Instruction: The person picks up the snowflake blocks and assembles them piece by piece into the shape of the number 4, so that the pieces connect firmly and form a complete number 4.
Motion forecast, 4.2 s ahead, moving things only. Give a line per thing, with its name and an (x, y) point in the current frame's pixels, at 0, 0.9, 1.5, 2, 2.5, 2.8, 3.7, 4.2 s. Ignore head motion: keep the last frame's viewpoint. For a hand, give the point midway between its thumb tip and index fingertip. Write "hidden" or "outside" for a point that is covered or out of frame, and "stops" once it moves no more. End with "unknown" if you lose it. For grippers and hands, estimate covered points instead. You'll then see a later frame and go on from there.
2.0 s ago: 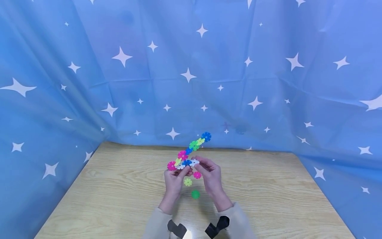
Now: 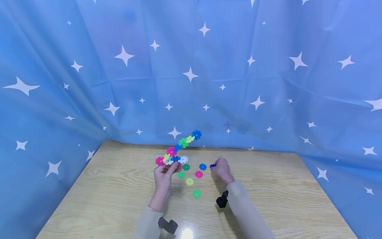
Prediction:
multicolored snowflake block assembly: (176, 150) (177, 150) (180, 152) (180, 152) (178, 151) (177, 152) (168, 152) (168, 150)
dark blue snowflake block: (213, 166) (204, 164) (196, 160) (194, 162) (191, 161) (191, 161) (182, 162) (181, 162)
right hand: (219, 169) (212, 163) (204, 160) (202, 161) (199, 161) (199, 161) (206, 160) (208, 166)

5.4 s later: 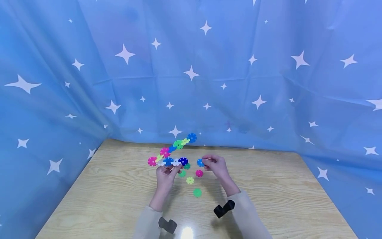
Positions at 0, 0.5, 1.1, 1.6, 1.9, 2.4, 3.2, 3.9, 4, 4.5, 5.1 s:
light blue snowflake block: (201, 163) (195, 161) (192, 161) (191, 158) (190, 157) (188, 158) (188, 159) (189, 158) (190, 157) (187, 160) (186, 161)
right hand: (207, 160) (202, 158) (200, 159) (196, 157) (196, 156) (194, 159) (194, 159) (196, 156) (199, 154) (205, 169) (203, 174)

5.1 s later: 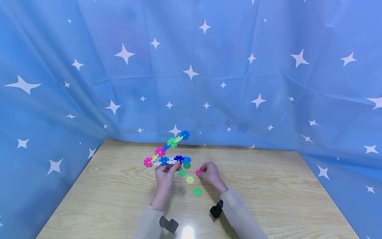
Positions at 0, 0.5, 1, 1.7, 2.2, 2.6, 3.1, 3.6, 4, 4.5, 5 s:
multicolored snowflake block assembly: (165, 149) (165, 150) (166, 150) (166, 150) (168, 150) (170, 150) (172, 150) (174, 154) (174, 154) (172, 155) (166, 155)
dark blue snowflake block: (178, 159) (179, 159) (179, 159) (180, 160) (181, 160) (185, 159) (187, 160) (191, 160) (191, 159) (188, 160) (182, 159)
light blue snowflake block: (186, 160) (187, 160) (188, 160) (188, 161) (188, 162) (192, 159) (194, 158) (197, 157) (197, 156) (195, 157) (189, 155)
pink snowflake block: (199, 173) (200, 174) (199, 165) (196, 159) (195, 161) (200, 158) (202, 157) (205, 154) (204, 153) (201, 154) (194, 152)
right hand: (203, 173) (205, 173) (206, 163) (203, 158) (202, 162) (206, 157) (208, 156) (211, 153) (210, 150) (208, 151) (200, 186)

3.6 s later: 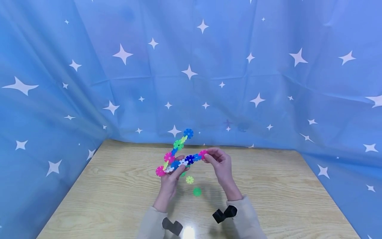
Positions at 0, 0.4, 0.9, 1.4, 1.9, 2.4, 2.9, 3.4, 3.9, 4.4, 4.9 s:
multicolored snowflake block assembly: (173, 154) (173, 154) (171, 155) (165, 155) (163, 156) (163, 156) (164, 156) (165, 156) (165, 157) (166, 158) (162, 155)
dark blue snowflake block: (190, 160) (190, 159) (187, 160) (181, 159) (180, 159) (181, 159) (181, 159) (182, 159) (183, 160) (184, 160) (180, 157)
light blue snowflake block: (196, 157) (196, 156) (194, 157) (188, 155) (186, 155) (187, 156) (187, 155) (187, 155) (188, 157) (189, 157) (186, 155)
pink snowflake block: (203, 155) (202, 153) (199, 154) (193, 153) (191, 153) (191, 153) (192, 153) (191, 153) (192, 155) (193, 155) (190, 153)
bright green snowflake block: (197, 192) (197, 192) (197, 192) (197, 192) (197, 191) (192, 173) (186, 165) (185, 163) (185, 165) (187, 165) (183, 161)
left hand: (188, 161) (190, 162) (187, 159) (181, 157) (179, 157) (180, 157) (181, 157) (181, 156) (182, 157) (184, 158) (181, 155)
right hand: (210, 153) (209, 150) (207, 151) (200, 187) (201, 193) (198, 171) (196, 167) (194, 164) (193, 169) (193, 169) (191, 166)

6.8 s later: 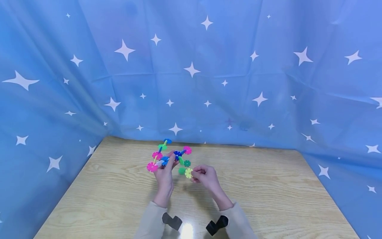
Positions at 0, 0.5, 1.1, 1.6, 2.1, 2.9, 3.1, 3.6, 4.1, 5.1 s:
yellow snowflake block: (189, 173) (187, 169) (187, 168) (186, 169) (188, 169) (186, 168) (185, 168) (181, 166) stops
right hand: (196, 173) (195, 170) (194, 169) (193, 170) (195, 171) (194, 169) (192, 170) (190, 169) (185, 173) (197, 166)

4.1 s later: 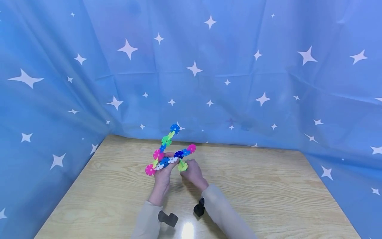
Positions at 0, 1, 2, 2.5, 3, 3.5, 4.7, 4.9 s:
multicolored snowflake block assembly: (162, 151) (164, 151) (171, 151) (174, 152) (174, 151) (175, 151) (173, 154) (172, 153)
dark blue snowflake block: (179, 155) (180, 156) (186, 157) (187, 158) stops
pink snowflake block: (192, 149) (193, 150) hidden hidden hidden (199, 156) stops
yellow snowflake block: (183, 167) (183, 168) (187, 169) (188, 170) stops
bright green snowflake block: (186, 169) (191, 168) (192, 147) (187, 151) (186, 153) (187, 154) stops
left hand: (181, 157) (183, 159) (188, 159) stops
right hand: (187, 172) (199, 165) (198, 145) (193, 148) (188, 152) (189, 155) stops

